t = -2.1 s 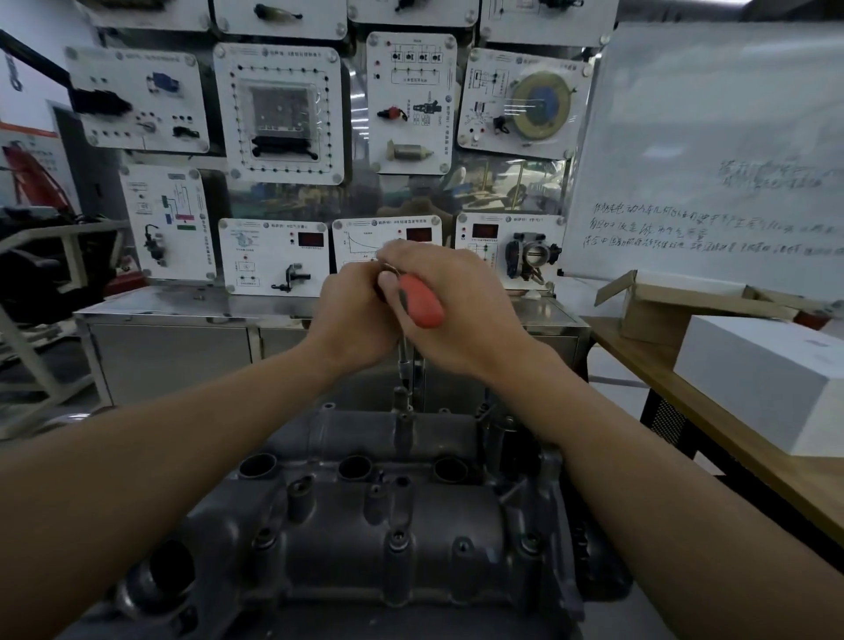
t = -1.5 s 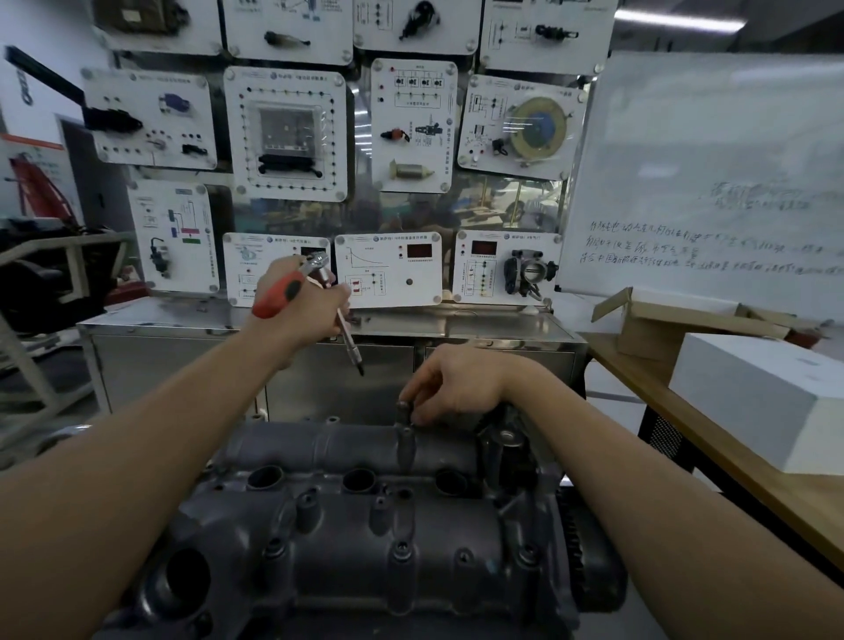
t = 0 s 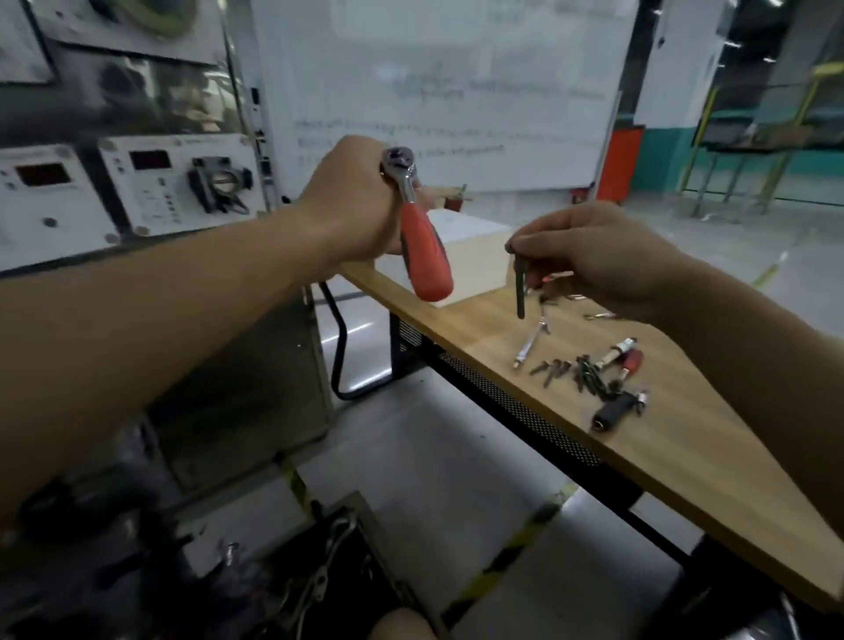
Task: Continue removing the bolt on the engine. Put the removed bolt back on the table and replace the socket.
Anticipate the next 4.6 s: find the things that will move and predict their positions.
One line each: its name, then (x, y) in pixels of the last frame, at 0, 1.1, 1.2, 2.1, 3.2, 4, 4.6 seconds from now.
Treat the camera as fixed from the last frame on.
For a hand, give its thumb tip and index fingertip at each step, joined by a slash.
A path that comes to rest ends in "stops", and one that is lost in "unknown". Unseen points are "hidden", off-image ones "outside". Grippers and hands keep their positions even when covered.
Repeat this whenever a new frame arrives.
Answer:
red-handled ratchet wrench with extension: (415, 224) (423, 294) (405, 282) outside (25, 205) (24, 203) (50, 204)
left hand: (423, 193)/(406, 205) (448, 257)/(430, 276) (429, 244)/(407, 268) outside outside outside outside/(22, 250)
right hand: (514, 248)/(509, 258) (541, 334)/(544, 345) (485, 301)/(484, 310) outside (9, 170)/outside (4, 166)/outside (49, 181)/(5, 200)

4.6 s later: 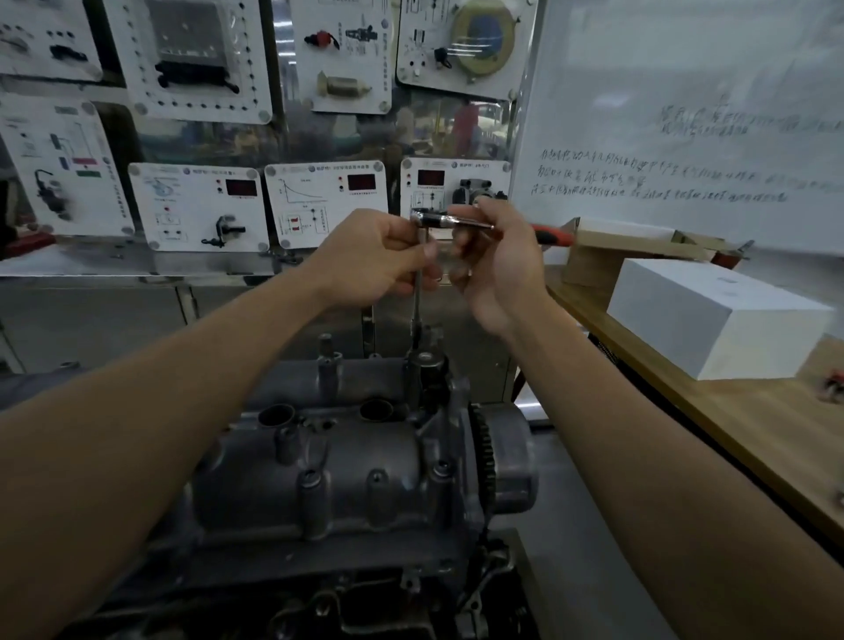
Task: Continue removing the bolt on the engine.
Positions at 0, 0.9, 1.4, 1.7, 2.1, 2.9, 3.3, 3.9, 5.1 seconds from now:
red-handled ratchet wrench with extension: (472, 224) (447, 218) (468, 241) (453, 223) (440, 243) (483, 225) (475, 224) (479, 218) (460, 219)
left hand: (431, 251)/(437, 257) (426, 260)/(420, 274) (422, 259)/(418, 280) (431, 265)/(435, 281) (406, 274)/(407, 289) (430, 261)/(419, 274) (418, 259)/(416, 272) (427, 256)/(432, 272) (428, 261)/(436, 270)
right hand: (475, 206)/(448, 218) (433, 204)/(413, 204) (427, 211)/(413, 198) (449, 198)/(426, 193) (410, 204)/(405, 228) (442, 183)/(406, 204) (434, 180)/(404, 214) (447, 185)/(406, 204) (449, 185)/(399, 198)

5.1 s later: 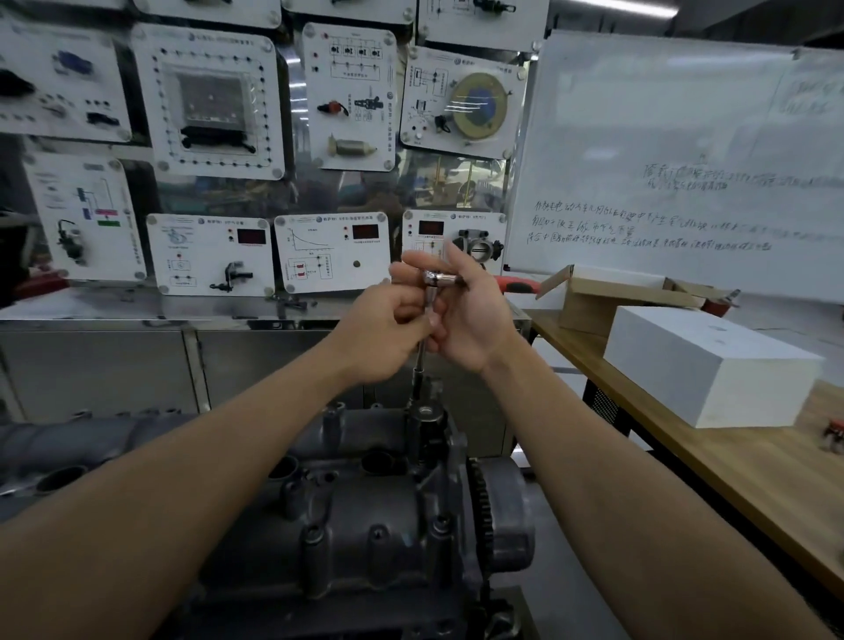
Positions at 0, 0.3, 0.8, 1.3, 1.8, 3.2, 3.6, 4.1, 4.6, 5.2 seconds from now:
red-handled ratchet wrench with extension: (458, 280) (468, 294) (464, 281) (457, 280) (444, 311) (430, 309) (465, 279) stops
left hand: (428, 317)/(436, 325) (419, 316)/(419, 330) (429, 316)/(427, 332) (433, 316)/(418, 327) (415, 318)/(407, 328) (406, 310)/(410, 324) (429, 314)/(435, 321) (427, 311)/(429, 322) (433, 308)/(442, 317) (433, 322)/(450, 319)
right hand: (447, 248)/(401, 261) (439, 245)/(411, 278) (450, 248)/(412, 257) (444, 244)/(401, 255) (415, 249)/(399, 276) (407, 252)/(392, 268) (457, 249)/(416, 255) (462, 246)/(415, 249) (461, 250)/(426, 255) (466, 253)/(426, 259)

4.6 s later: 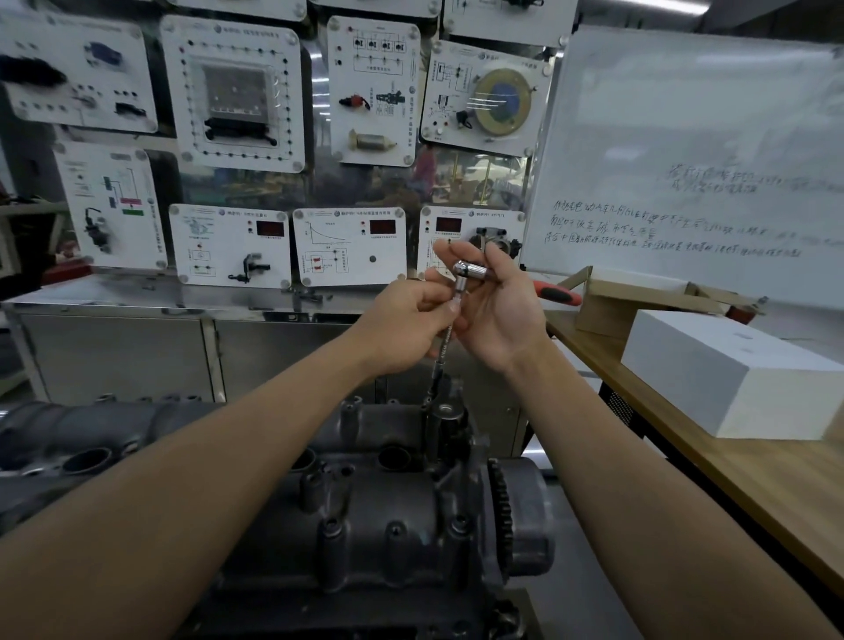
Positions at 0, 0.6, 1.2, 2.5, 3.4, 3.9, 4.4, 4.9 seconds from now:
red-handled ratchet wrench with extension: (491, 276) (491, 276) (487, 274) (485, 271) (483, 272) (501, 275) (474, 298) (486, 273)
left hand: (454, 305)/(462, 314) (453, 319)/(470, 316) (451, 304)/(462, 316) (447, 308)/(448, 319) (449, 307)/(457, 313) (444, 308)/(440, 318) (436, 311)/(434, 316) (450, 304)/(452, 316)
right hand: (484, 247)/(449, 251) (489, 250)/(448, 255) (487, 249)/(445, 252) (473, 236)/(424, 245) (478, 238)/(435, 244) (456, 232)/(408, 245) (438, 248)/(427, 274) (472, 242)/(437, 248)

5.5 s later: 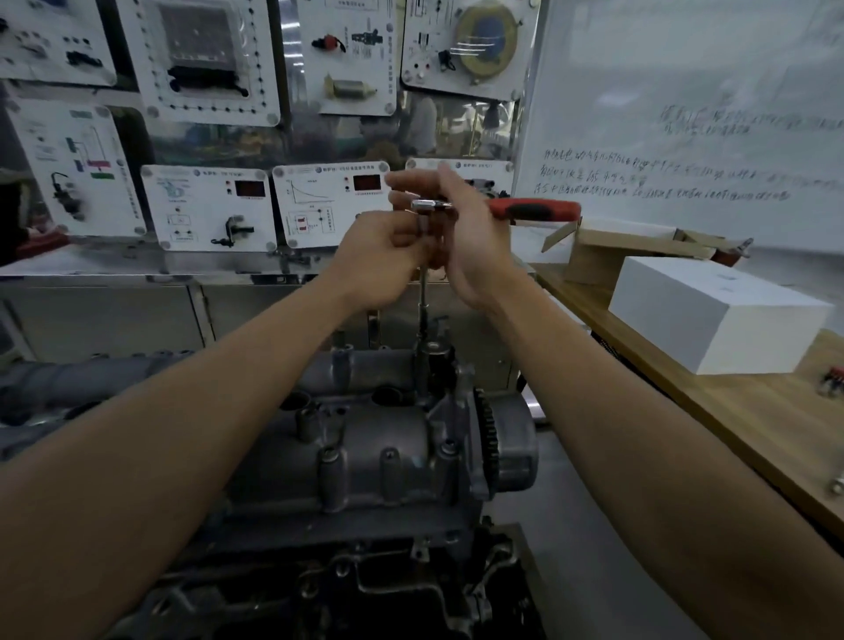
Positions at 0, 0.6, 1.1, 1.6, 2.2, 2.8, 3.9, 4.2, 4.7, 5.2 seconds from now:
red-handled ratchet wrench with extension: (475, 209) (434, 232) (483, 211) (468, 207) (462, 219) (447, 236) (476, 212) (488, 221) (474, 209) (465, 233)
left hand: (427, 243)/(432, 250) (408, 246)/(412, 256) (434, 246)/(426, 254) (428, 243)/(442, 241) (422, 250)/(428, 259) (416, 249)/(413, 269) (436, 244)/(439, 253) (431, 244)/(436, 249) (434, 247)/(441, 260) (418, 253)/(410, 262)
right hand: (442, 169)/(395, 184) (400, 185)/(383, 208) (457, 174)/(405, 199) (462, 174)/(410, 178) (419, 178)/(389, 190) (427, 188)/(414, 182) (478, 172)/(413, 182) (455, 172)/(414, 197) (479, 172)/(413, 185) (422, 182)/(394, 180)

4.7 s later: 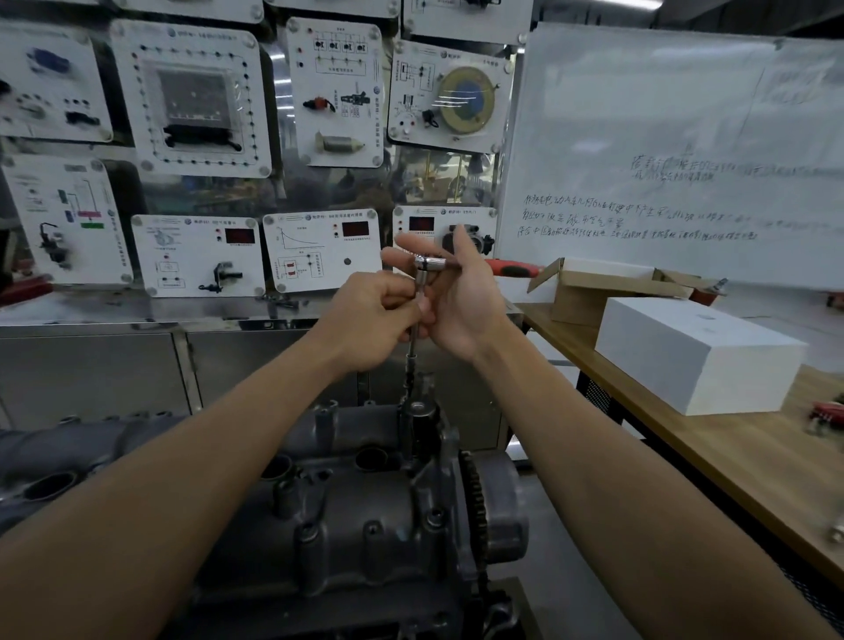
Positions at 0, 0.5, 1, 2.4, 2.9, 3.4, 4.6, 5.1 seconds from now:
red-handled ratchet wrench with extension: (456, 265) (448, 289) (458, 275) (454, 265) (455, 264) (468, 263) (457, 267) (452, 282)
left hand: (419, 302)/(425, 314) (402, 308)/(395, 317) (410, 302)/(403, 309) (415, 294)/(424, 307) (416, 287)/(424, 305) (418, 291)/(410, 305) (426, 302)/(420, 319) (403, 305)/(408, 324)
right hand: (460, 230)/(396, 244) (404, 243)/(377, 240) (421, 229)/(389, 255) (452, 230)/(402, 234) (446, 232)/(398, 240) (432, 233)/(389, 249) (450, 236)/(393, 255) (410, 245)/(395, 247)

